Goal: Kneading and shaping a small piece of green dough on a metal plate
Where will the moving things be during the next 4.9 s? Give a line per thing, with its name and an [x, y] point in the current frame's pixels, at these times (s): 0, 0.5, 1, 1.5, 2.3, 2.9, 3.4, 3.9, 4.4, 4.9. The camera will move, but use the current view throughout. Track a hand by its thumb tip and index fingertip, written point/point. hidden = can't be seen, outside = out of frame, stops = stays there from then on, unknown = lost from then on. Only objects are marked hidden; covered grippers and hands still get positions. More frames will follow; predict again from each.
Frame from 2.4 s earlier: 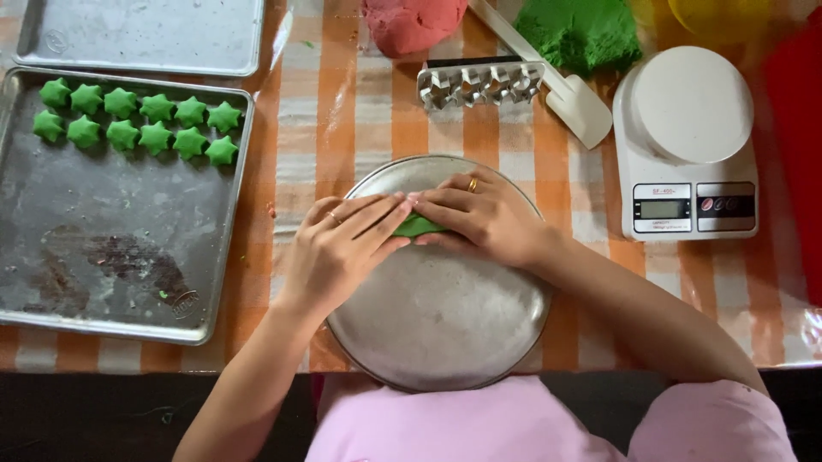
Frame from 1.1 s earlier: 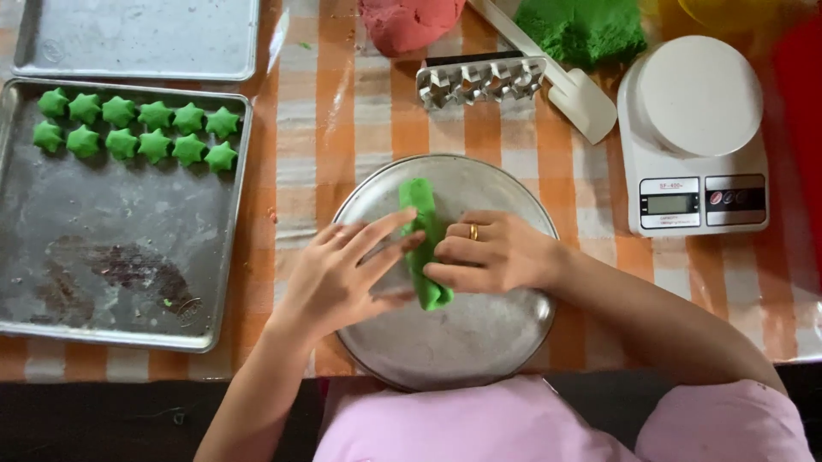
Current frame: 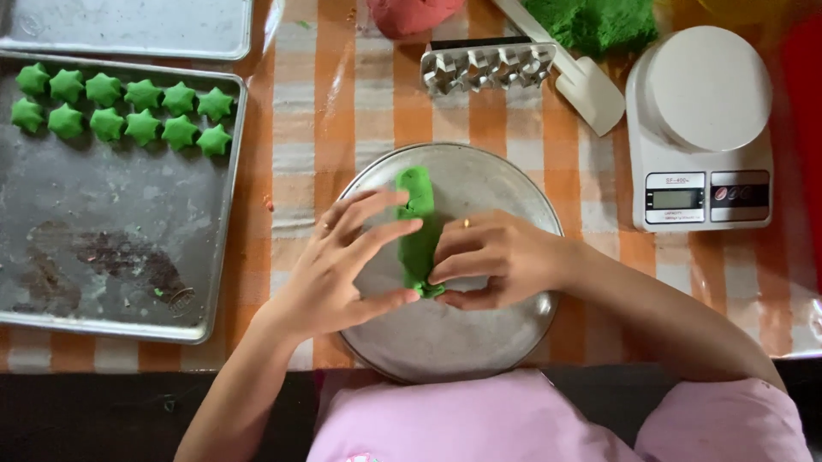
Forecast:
left hand: [418, 294]/[422, 225] [422, 289]/[412, 223] [416, 282]/[403, 231] [414, 279]/[404, 240] [417, 206]/[404, 171] [400, 185]/[404, 179] [393, 201]/[401, 202] [405, 190]/[405, 180] [408, 191]/[400, 191] [374, 182]/[383, 185]
right hand: [438, 293]/[430, 286] [423, 294]/[393, 195] [424, 286]/[388, 201] [412, 292]/[389, 194] [432, 209]/[435, 160] [428, 185]/[421, 173] [440, 206]/[425, 194] [427, 187]/[416, 175] [430, 186]/[421, 177] [450, 319]/[417, 270]

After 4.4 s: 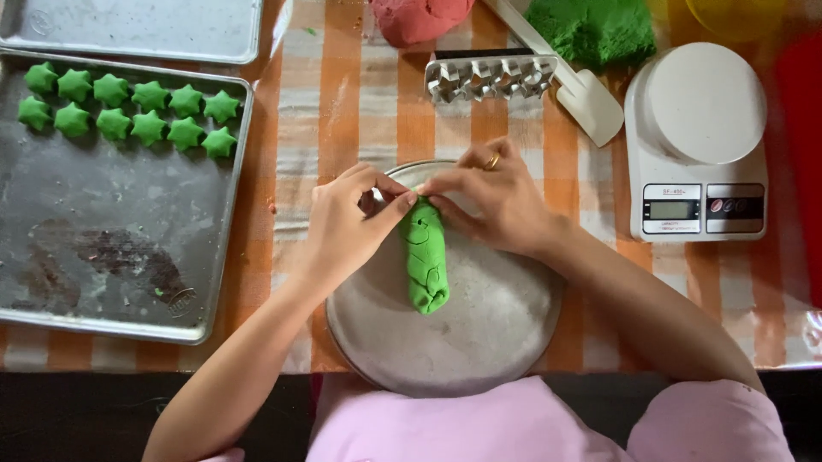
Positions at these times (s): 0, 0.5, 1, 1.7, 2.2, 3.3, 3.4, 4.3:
small piece of green dough: [425, 254] [429, 248] [427, 245] [429, 234] [430, 226] [430, 226] [434, 225] [432, 218]
left hand: [412, 197]/[404, 197] [381, 188]/[389, 191] [427, 286]/[415, 274] [426, 277]/[421, 255] [436, 279]/[422, 259] [431, 267]/[415, 234] [430, 264]/[418, 229] [436, 252]/[426, 218]
right hand: [434, 194]/[426, 184] [452, 324]/[421, 275] [431, 303]/[437, 264] [442, 283]/[446, 268] [432, 270]/[430, 240] [433, 254]/[435, 229] [436, 279]/[433, 222] [431, 256]/[437, 221]

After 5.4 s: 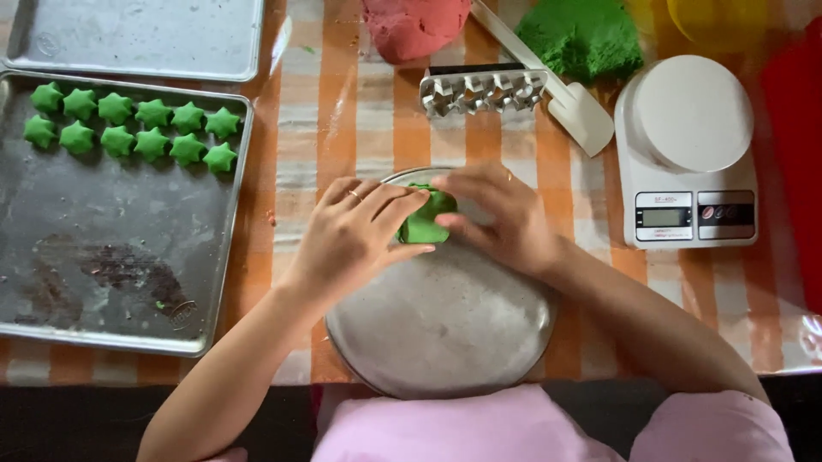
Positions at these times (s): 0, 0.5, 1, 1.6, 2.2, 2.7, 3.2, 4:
small piece of green dough: [426, 214] [415, 200] [437, 212] [424, 232] [426, 237] [417, 244] [427, 265] [434, 223]
left hand: [432, 243]/[425, 196] [426, 215]/[410, 179] [451, 255]/[446, 186] [431, 253]/[434, 196] [444, 268]/[436, 200] [443, 259]/[434, 212] [458, 270]/[447, 247] [446, 243]/[435, 189]
right hand: [437, 220]/[437, 183] [419, 228]/[425, 180] [453, 205]/[452, 159] [419, 255]/[431, 207] [458, 195]/[432, 196] [430, 261]/[406, 235] [430, 263]/[419, 252] [434, 252]/[440, 186]

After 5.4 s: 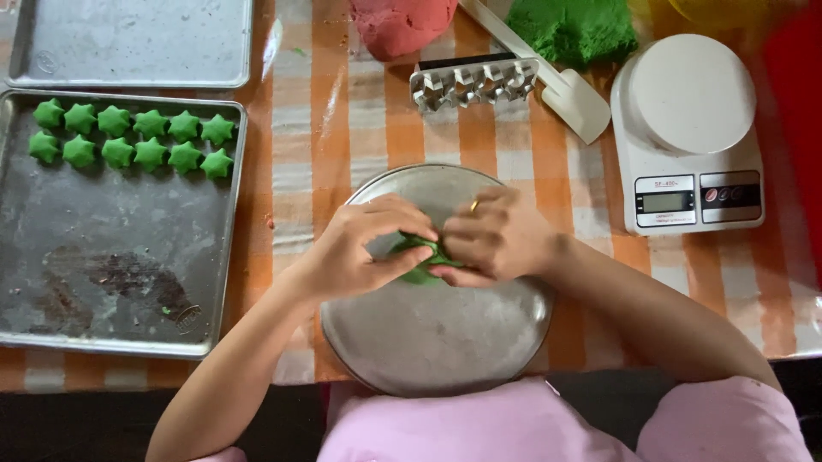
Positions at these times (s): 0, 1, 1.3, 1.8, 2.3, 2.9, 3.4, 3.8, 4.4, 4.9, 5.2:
small piece of green dough: [423, 255] [431, 246] [435, 261] [429, 242] [433, 250] [432, 257] [429, 251] [425, 247] [420, 240] [425, 238] [427, 230]
left hand: [426, 251]/[435, 239] [442, 283]/[433, 220] [444, 286]/[429, 243] [446, 265]/[425, 218] [442, 282]/[446, 220] [436, 292]/[450, 236] [436, 267]/[436, 227] [441, 282]/[443, 208] [432, 247]/[426, 218] [430, 244]/[425, 228] [430, 243]/[430, 220]
right hand: [431, 276]/[465, 255] [442, 291]/[479, 239] [457, 308]/[502, 256] [442, 286]/[483, 237] [456, 258]/[495, 251] [448, 270]/[481, 257] [429, 288]/[467, 242] [449, 257]/[470, 243] [420, 250]/[399, 189] [424, 269]/[424, 176] [417, 256]/[423, 193]

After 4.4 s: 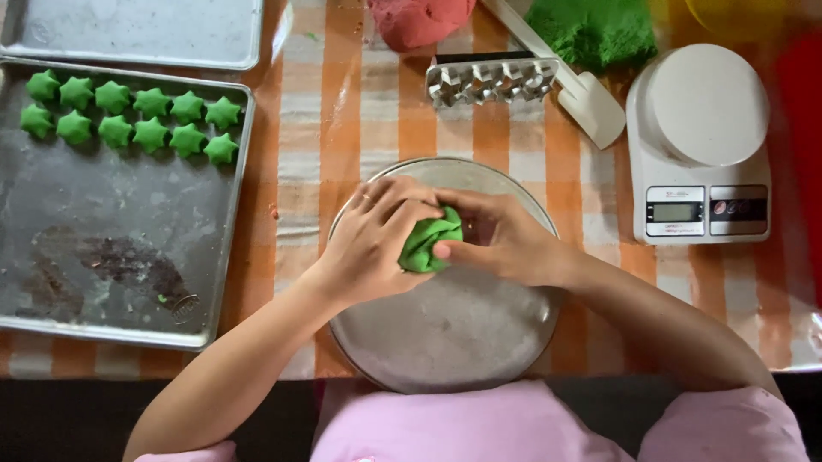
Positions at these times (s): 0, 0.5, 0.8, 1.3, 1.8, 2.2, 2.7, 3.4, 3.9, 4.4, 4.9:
small piece of green dough: [430, 240] [435, 238] [436, 230] [429, 223] [445, 240] [437, 244] [436, 245] [427, 223] stops
left hand: [441, 248]/[438, 218] [441, 245]/[436, 228] [438, 243]/[441, 221] [455, 253]/[434, 179] [465, 261]/[461, 222] [459, 272]/[454, 224] [456, 266]/[452, 232] [448, 232]/[439, 198] [446, 246]/[447, 217] [452, 257]/[433, 199] [444, 212]/[439, 196]
right hand: [430, 251]/[412, 188] [432, 269]/[437, 175] [425, 256]/[434, 192] [451, 233]/[437, 159] [436, 255]/[437, 182] [452, 266]/[426, 179] [444, 256]/[439, 187] [450, 218]/[438, 179] [449, 224]/[455, 184] [443, 240]/[446, 201] [444, 228]/[448, 190]

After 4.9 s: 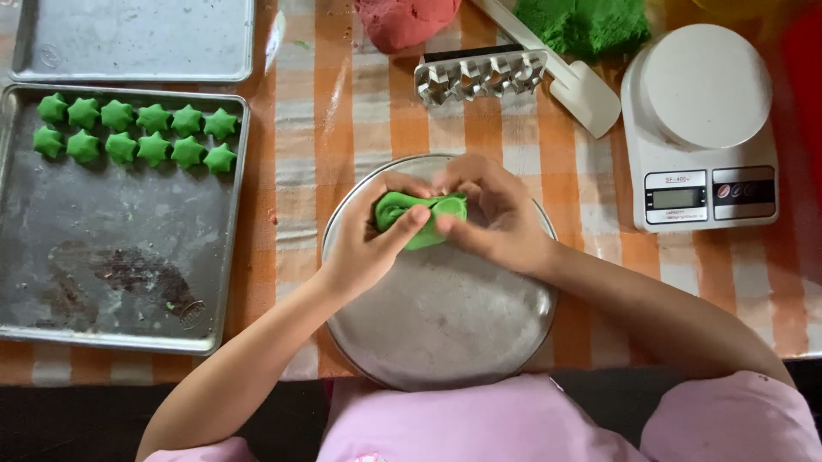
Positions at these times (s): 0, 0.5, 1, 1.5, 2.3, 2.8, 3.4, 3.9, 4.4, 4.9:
left hand: [433, 209]/[429, 193] [416, 208]/[424, 194] [424, 210]/[418, 199] [422, 206]/[419, 202] [409, 202]/[379, 208] [408, 207]/[369, 220] [427, 234]/[418, 186] [428, 229]/[421, 209] [429, 223]/[422, 215] [437, 257]/[433, 199]
right hand: [434, 224]/[437, 186] [423, 216]/[429, 204] [416, 221]/[421, 204] [473, 162]/[445, 168] [444, 175]/[426, 173] [465, 163]/[433, 166] [430, 246]/[435, 185] [430, 240]/[433, 196] [442, 220]/[437, 201] [465, 248]/[447, 189]

